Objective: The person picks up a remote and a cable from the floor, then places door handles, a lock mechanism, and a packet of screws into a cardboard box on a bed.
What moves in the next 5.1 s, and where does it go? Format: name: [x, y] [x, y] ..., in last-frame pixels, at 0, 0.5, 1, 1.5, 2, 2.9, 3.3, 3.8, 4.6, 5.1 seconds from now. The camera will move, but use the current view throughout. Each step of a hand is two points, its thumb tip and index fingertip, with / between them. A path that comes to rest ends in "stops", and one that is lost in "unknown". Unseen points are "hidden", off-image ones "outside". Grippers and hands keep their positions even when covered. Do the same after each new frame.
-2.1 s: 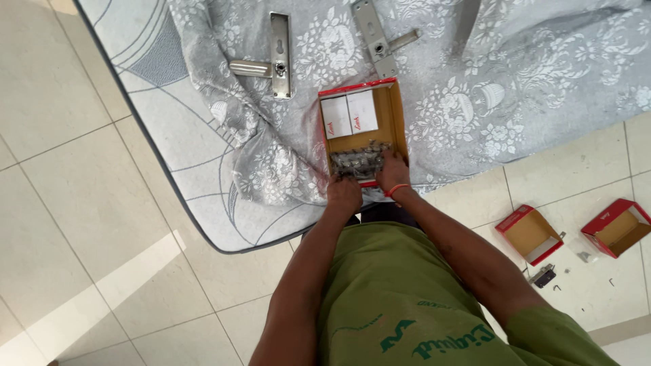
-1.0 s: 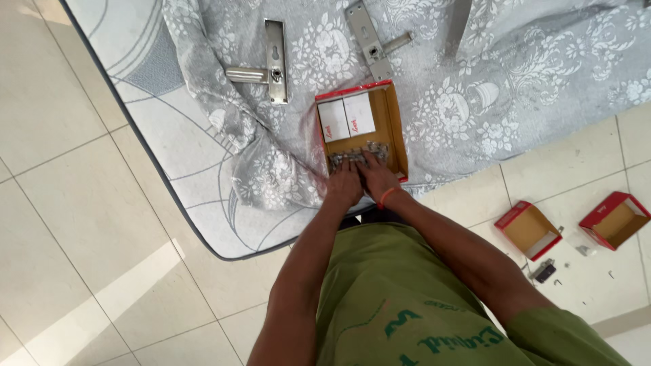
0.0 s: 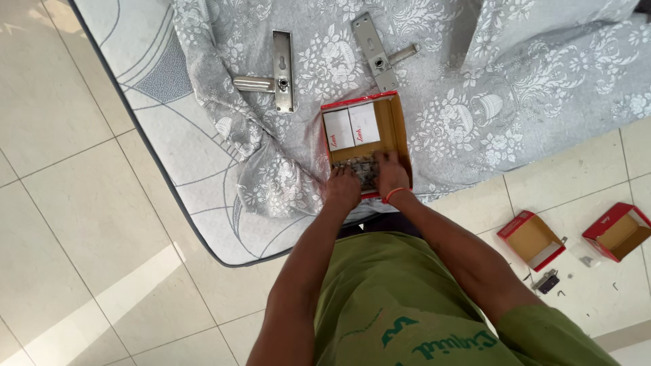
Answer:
clear plastic packet of screws: [360, 170] [363, 160] [360, 156] [359, 154] [359, 154] [364, 150] stops
steel door handle with backplate: [280, 76] [280, 76] [280, 76] [280, 76] [280, 76] [280, 76] [280, 76] [280, 73] [318, 91] [354, 144]
left hand: [354, 188]/[350, 171] [355, 186]/[354, 175] [358, 191]/[354, 187] [352, 179]/[356, 159] [356, 184]/[353, 172] [352, 178]/[351, 153] [321, 140]/[313, 113] [282, 103]/[285, 95] [313, 141]/[317, 116] [345, 180]/[351, 165]
right hand: [378, 179]/[375, 154] [377, 167]/[377, 145] [381, 163]/[375, 145] [383, 168]/[380, 144] [368, 185]/[362, 159] [356, 178]/[353, 155] [328, 161]/[324, 140] [330, 163]/[328, 140] [348, 101]/[325, 112] [384, 146]/[380, 143]

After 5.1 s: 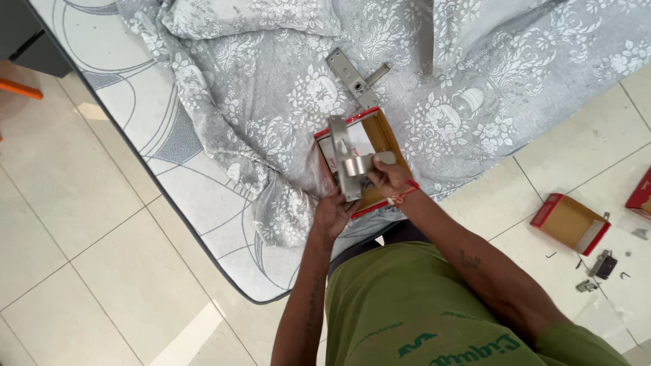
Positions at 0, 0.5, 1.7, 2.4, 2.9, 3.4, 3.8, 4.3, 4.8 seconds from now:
steel door handle with backplate: [348, 161] [356, 165] [351, 171] [345, 178] stops
left hand: [345, 194]/[349, 180] [359, 189]/[352, 179] [352, 197]/[347, 184] [351, 198]/[346, 177] [347, 192]/[352, 179] stops
right hand: [375, 156]/[372, 155] [378, 158]/[380, 153] [375, 169]/[374, 166] [363, 178]/[362, 178] [382, 170]/[393, 164] [381, 170]/[383, 164] [383, 169]/[384, 166] [381, 172]/[382, 169] [384, 167]/[383, 160]

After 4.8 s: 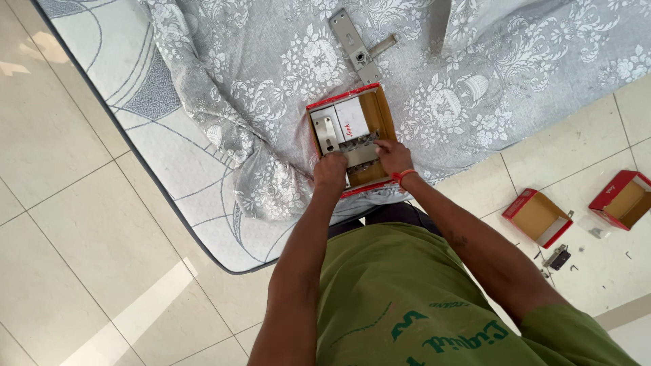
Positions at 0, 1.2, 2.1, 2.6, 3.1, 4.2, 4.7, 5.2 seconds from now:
steel door handle with backplate: [357, 49] [357, 49] [355, 44] [324, 51] [310, 95] [336, 129] [341, 118] [341, 118]
left hand: [336, 168]/[338, 163] [339, 166]/[335, 153] [338, 168]/[330, 143] [335, 87]/[334, 85] [314, 112]/[318, 104] [333, 133]/[334, 125] [337, 118]/[331, 106] [336, 163]/[337, 147]
right hand: [377, 149]/[377, 141] [354, 135]/[351, 119] [372, 68]/[376, 66] [354, 75]/[354, 70] [346, 101]/[339, 102] [371, 113]/[383, 88] [368, 120]/[355, 110] [364, 115]/[354, 105]

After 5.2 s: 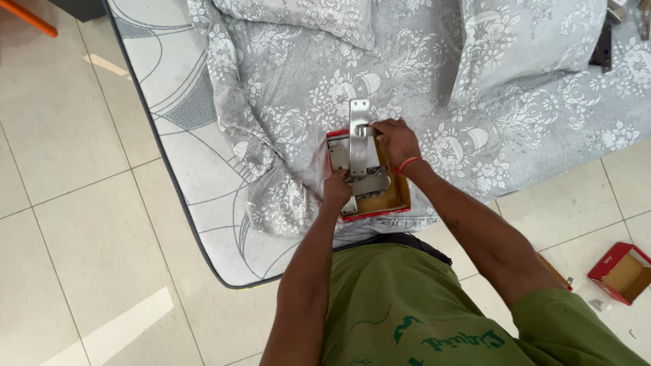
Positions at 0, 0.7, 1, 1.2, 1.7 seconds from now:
steel door handle with backplate: [360, 137] [362, 150] [360, 157] [360, 165] [362, 171]
right hand: [380, 137]/[373, 129] [381, 149]/[373, 140] [380, 155]/[371, 147] [384, 161]/[371, 152] [378, 166]/[369, 158]

